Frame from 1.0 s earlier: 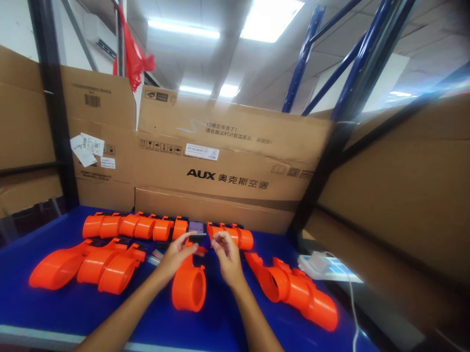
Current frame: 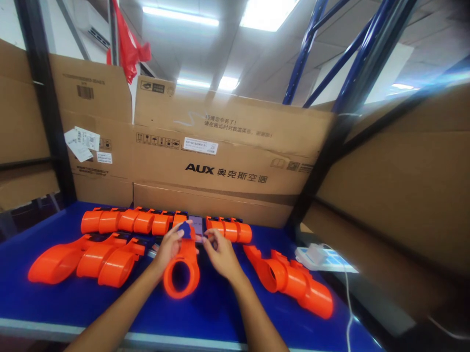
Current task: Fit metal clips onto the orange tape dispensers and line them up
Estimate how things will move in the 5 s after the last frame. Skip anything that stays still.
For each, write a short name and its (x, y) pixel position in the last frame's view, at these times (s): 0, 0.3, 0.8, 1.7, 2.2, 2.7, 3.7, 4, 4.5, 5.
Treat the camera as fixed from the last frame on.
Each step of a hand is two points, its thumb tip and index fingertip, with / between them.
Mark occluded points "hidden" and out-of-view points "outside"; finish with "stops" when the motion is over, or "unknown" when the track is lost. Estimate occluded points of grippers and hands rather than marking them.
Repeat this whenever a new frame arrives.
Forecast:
orange tape dispenser: (181, 271) (179, 265) (195, 265) (203, 259) (207, 255) (204, 251) (193, 235) (193, 234) (193, 234) (207, 253)
left hand: (185, 230)/(192, 222) (173, 220)/(188, 222) (186, 227)/(195, 224) (188, 231)/(189, 221) (190, 232)/(188, 220) (190, 237)/(189, 217) (193, 236)/(187, 222) (193, 236)/(187, 222) (193, 236)/(186, 223) (193, 240)/(195, 226)
right hand: (204, 239)/(203, 238) (197, 259)/(198, 263) (210, 232)/(209, 234) (209, 238)/(208, 227) (207, 239)/(206, 227) (205, 244)/(207, 225) (201, 249)/(204, 227) (201, 249)/(203, 227) (200, 249)/(203, 226) (213, 236)/(205, 231)

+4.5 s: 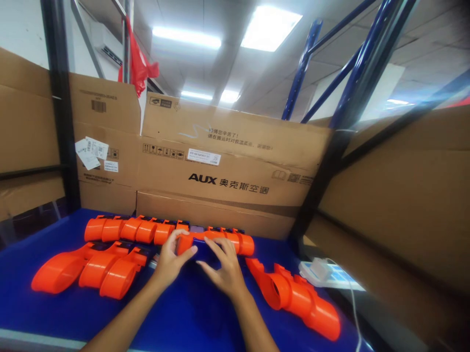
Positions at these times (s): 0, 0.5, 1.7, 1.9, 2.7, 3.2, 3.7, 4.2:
orange tape dispenser: (195, 244) (210, 265) (203, 246) (204, 245) (267, 246) (264, 249) stops
orange tape dispenser: (272, 287) (272, 287) (272, 287) (272, 287) (272, 287) (272, 287) (272, 291) (247, 266)
left hand: (195, 246)/(188, 232) (195, 251)/(197, 237) (183, 233)/(183, 239) (185, 234)/(185, 240) (189, 238)/(194, 241) (192, 242)/(197, 245) (193, 244)/(196, 245) (198, 250)/(202, 247)
right hand: (202, 261)/(205, 237) (215, 248)/(207, 241) (208, 254)/(213, 235) (211, 253)/(215, 236) (265, 235)/(275, 236) (262, 251)/(273, 252) (266, 274)/(270, 276) (245, 250)/(249, 249)

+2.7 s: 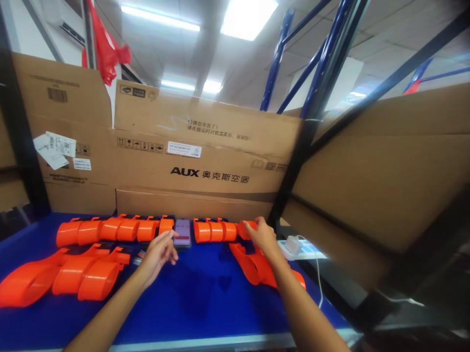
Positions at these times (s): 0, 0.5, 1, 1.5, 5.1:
orange tape dispenser: (252, 266) (252, 266) (251, 268) (226, 250) (165, 259)
left hand: (172, 231)/(178, 233) (176, 234)/(182, 237) (177, 236)/(181, 236) (182, 241)/(187, 238) (168, 226)/(167, 239)
right hand: (246, 220)/(255, 220) (243, 235)/(253, 235) (247, 255)/(250, 256) (226, 235)/(230, 235) (197, 232)/(195, 233)

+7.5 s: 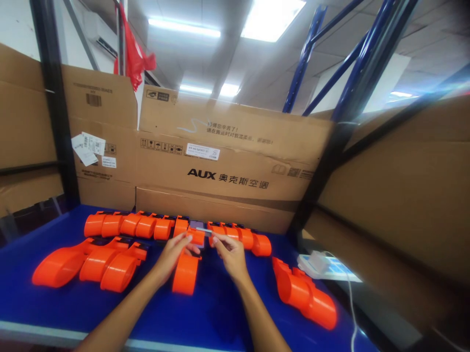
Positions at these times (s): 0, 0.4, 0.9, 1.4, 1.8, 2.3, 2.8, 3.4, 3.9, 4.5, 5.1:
orange tape dispenser: (187, 270) (187, 273) (175, 257) (181, 264) (190, 276) (188, 281) (188, 279) (188, 279) (188, 279) (189, 284) (192, 284)
thin metal blade strip: (201, 230) (199, 231) (181, 219) (188, 222) hidden hidden hidden hidden hidden hidden hidden
black metal clip: hidden hidden hidden (204, 242) (203, 237) (198, 238) stops
left hand: (191, 235)/(195, 239) (194, 238)/(199, 243) (176, 226)/(176, 234) (183, 230)/(182, 228) (198, 244)/(198, 237) (199, 245)/(199, 241) (196, 244)/(196, 240) (197, 244)/(197, 240) stops
right hand: (214, 238)/(211, 234) (210, 241)/(206, 235) (186, 284)/(191, 272) (205, 248)/(206, 244) (208, 244)/(207, 236) (214, 240)/(211, 231) (238, 258)/(242, 260) (229, 260)/(233, 256) (230, 264)/(232, 261) (217, 249)/(213, 243) (212, 249)/(212, 252)

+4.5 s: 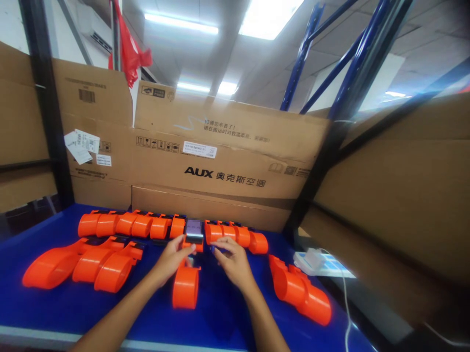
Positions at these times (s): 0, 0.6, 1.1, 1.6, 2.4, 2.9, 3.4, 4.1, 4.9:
orange tape dispenser: (186, 283) (189, 283) (186, 286) (185, 286) (183, 304) (182, 296) (179, 271) (197, 282) (201, 268)
black metal clip: (194, 239) (194, 239) (196, 241) (196, 242) (203, 251) hidden hidden hidden hidden
left hand: (196, 244)/(196, 239) (196, 244)/(196, 240) (198, 248)/(198, 241) (198, 248)/(198, 242) (202, 260)/(206, 239) (202, 256)/(205, 246) (179, 228)/(187, 233) (192, 241)/(193, 235) (191, 239)/(189, 229)
right hand: (214, 247)/(210, 242) (209, 248)/(208, 250) (205, 253)/(209, 261) (203, 254)/(208, 262) (212, 248)/(205, 239) (202, 249)/(209, 249) (207, 260)/(209, 261) (220, 239)/(216, 236) (207, 248)/(207, 232)

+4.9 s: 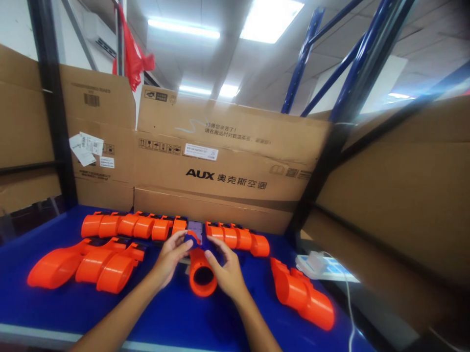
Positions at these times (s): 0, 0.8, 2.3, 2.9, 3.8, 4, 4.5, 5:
orange tape dispenser: (202, 271) (205, 264) (198, 249) (210, 274) (234, 223) (260, 218) (278, 241) (276, 244)
black metal clip: hidden hidden hidden (190, 239) (216, 202) hidden hidden hidden
left hand: (192, 241)/(190, 231) (195, 248)/(193, 227) (191, 245)/(192, 231) (194, 246)/(195, 240) (187, 234)/(191, 239) (188, 235)/(192, 240) (190, 238)/(193, 242) (192, 239)/(194, 243)
right hand: (208, 251)/(208, 234) (207, 255)/(209, 237) (205, 260)/(212, 235) (221, 253)/(209, 243) (242, 228)/(246, 222) (260, 218)/(268, 219) (273, 229)/(285, 241) (276, 246)/(285, 248)

